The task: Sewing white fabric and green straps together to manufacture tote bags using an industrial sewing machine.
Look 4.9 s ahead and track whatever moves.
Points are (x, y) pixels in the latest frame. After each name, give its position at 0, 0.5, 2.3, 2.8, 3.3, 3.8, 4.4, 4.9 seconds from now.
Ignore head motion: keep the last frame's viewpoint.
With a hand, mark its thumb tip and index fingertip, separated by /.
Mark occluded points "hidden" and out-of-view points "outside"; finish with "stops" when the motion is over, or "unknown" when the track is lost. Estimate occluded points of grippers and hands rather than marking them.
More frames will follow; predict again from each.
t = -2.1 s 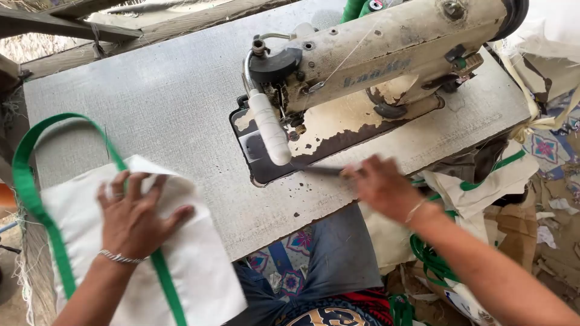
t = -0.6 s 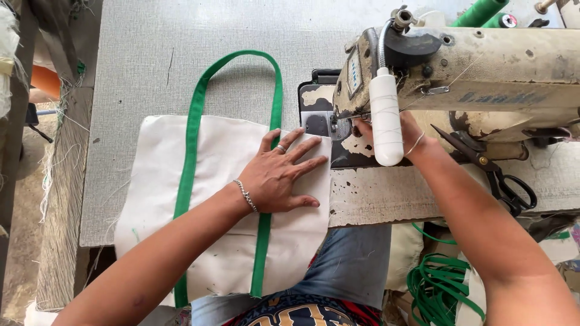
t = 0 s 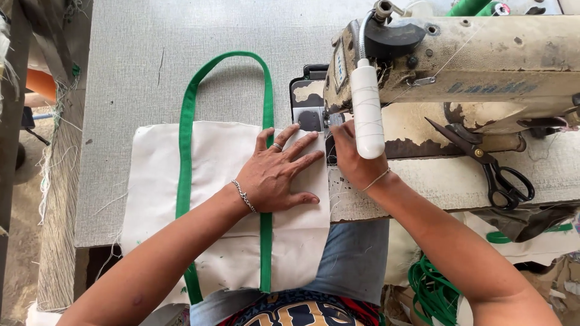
white bag panel with green strap: (227, 204) (235, 208) (237, 223) stops
long white fabric strip: hidden hidden outside outside outside (193, 306) (289, 251) (293, 241)
left hand: (318, 204)/(322, 154) (323, 194)/(326, 146) outside unknown
right hand: (334, 140)/(334, 131) (360, 122)/(368, 123) unknown

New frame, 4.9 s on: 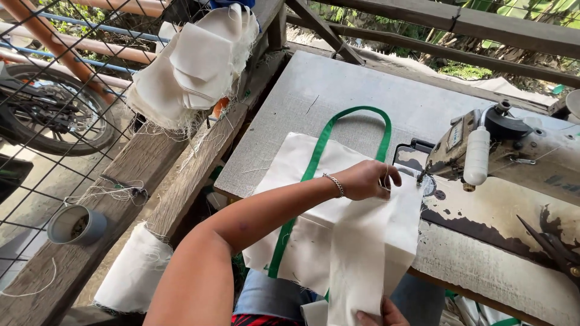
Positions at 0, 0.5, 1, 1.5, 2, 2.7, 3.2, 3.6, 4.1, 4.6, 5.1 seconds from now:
white bag panel with green strap: (317, 222) (317, 222) (317, 222) (317, 222) (317, 222) (326, 220) (326, 218) (328, 213) stops
long white fabric strip: (359, 263) (357, 260) (350, 258) (370, 261) (372, 262) (374, 255) (374, 255) (378, 249) (382, 244) stops
left hand: (389, 198)/(398, 188) (321, 101)/(337, 101) (382, 190)/(377, 172) (407, 192)/(409, 174) (400, 190)/(409, 186) (410, 186)/(410, 189) (411, 186)/(416, 189) (413, 183)/(418, 186) (416, 181)/(419, 183) (416, 198)/(418, 183) (415, 197)/(417, 180)
right hand: (359, 310)/(369, 294) (365, 292)/(364, 292) (361, 289)/(360, 284) (370, 294)/(379, 296) (374, 283)/(391, 275) (383, 291)/(380, 292) (381, 295)/(377, 298) (391, 291)/(384, 297) (563, 246)/outside (569, 247)/outside outside

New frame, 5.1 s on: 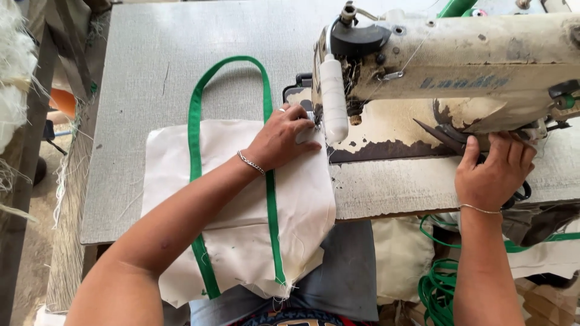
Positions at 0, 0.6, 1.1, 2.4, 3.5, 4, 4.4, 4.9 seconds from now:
white bag panel with green strap: (237, 205) (242, 206) (234, 206) (227, 240) (229, 226) (231, 214) (233, 177) (238, 114)
long white fabric strip: (304, 210) (307, 212) (305, 216) (291, 252) (297, 244) (300, 226) (299, 186) (299, 140)
left hand: (319, 149)/(314, 129) (319, 151)/(318, 127) (310, 325)/(318, 317) outside (280, 230)/(294, 201) (278, 230)/(292, 211) (277, 188)/(291, 171) (284, 121)/(294, 108)
right hand: (475, 134)/(492, 137) (321, 241)/(323, 236) (338, 258)/(333, 249) (320, 317)/(316, 313) outside (332, 325)/(328, 320) (334, 262)/(332, 265) (324, 182)/(326, 184)

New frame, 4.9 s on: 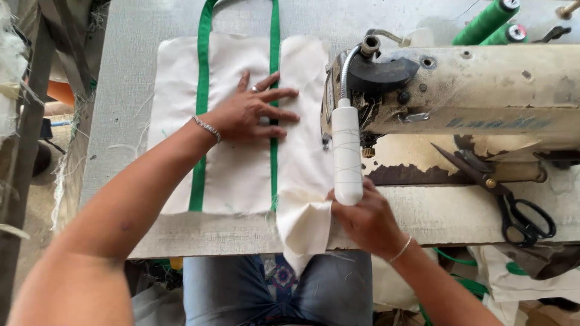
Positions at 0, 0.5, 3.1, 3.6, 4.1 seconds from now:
white bag panel with green strap: (238, 127) (239, 121) (234, 74) (210, 113) (275, 247)
long white fabric strip: (304, 158) (302, 150) (303, 133) (313, 163) (318, 207)
left hand: (288, 136)/(300, 120) (317, 218)/(322, 212) (291, 143)/(288, 138) (294, 148)/(290, 152) (299, 122)/(300, 123)
right hand: (328, 207)/(330, 209) (334, 224)/(331, 207) unknown

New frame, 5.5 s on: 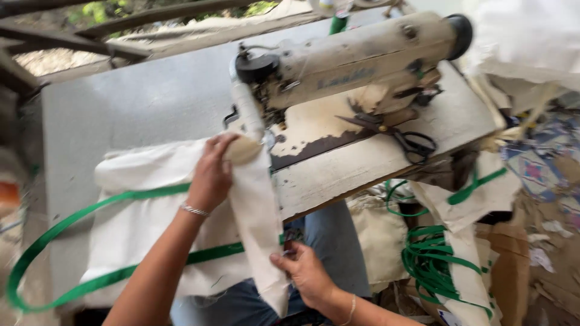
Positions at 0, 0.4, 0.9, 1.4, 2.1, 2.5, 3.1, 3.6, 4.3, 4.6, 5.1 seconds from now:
white bag panel with green strap: (186, 217) (186, 223) (199, 223) (198, 226) (195, 208) (196, 215) (194, 224) (188, 233) (187, 236) (194, 227) (196, 220)
long white fabric strip: (254, 199) (253, 201) (262, 203) (264, 203) (264, 191) (260, 201) (259, 206) (260, 213) (259, 208) (263, 210) (260, 203)
left hand: (225, 165)/(236, 137) (237, 168)/(231, 150) (270, 194)/(262, 157) (261, 205)/(267, 173) (297, 323)/(290, 276) (292, 318)/(270, 300) (270, 297)/(281, 288) (285, 301)/(290, 292) (298, 302)/(291, 284) (257, 236)/(262, 203) (254, 234)/(252, 198)
right hand: (271, 257)/(272, 247) (273, 260)/(278, 263) (287, 256)/(280, 241) (291, 249)/(287, 255) (293, 266)/(285, 258) (298, 268)/(291, 264) (295, 274)/(300, 261) (301, 286)/(296, 279) (307, 296)/(302, 288) (303, 282)/(298, 284) (306, 278)/(299, 279)

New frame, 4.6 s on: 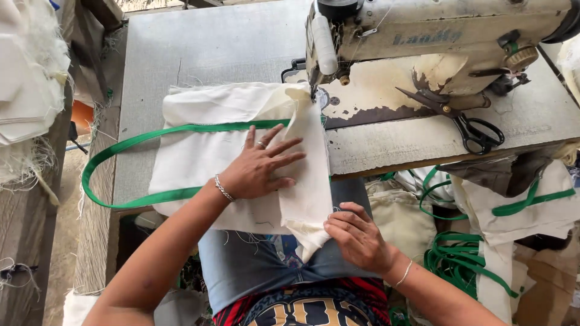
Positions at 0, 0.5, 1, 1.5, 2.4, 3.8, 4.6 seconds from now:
white bag panel with green strap: (240, 158) (242, 155) (237, 144) (239, 139) (241, 74) (244, 77) (233, 62)
long white fabric strip: (306, 158) (303, 154) (298, 136) (299, 137) (293, 79) (291, 80) (284, 58)
left hand: (294, 183)/(305, 155) (290, 182)/(295, 150) (288, 172)/(291, 136) (294, 138)/(287, 99) (288, 72)/(277, 40) (308, 142)/(310, 141) (300, 125)/(306, 118)
right hand: (332, 231)/(327, 232) (335, 230)/(327, 230) (329, 213)/(322, 215) (329, 210)/(324, 211) (318, 131)/(316, 129) (322, 148)/(323, 139) (315, 129)/(315, 114)

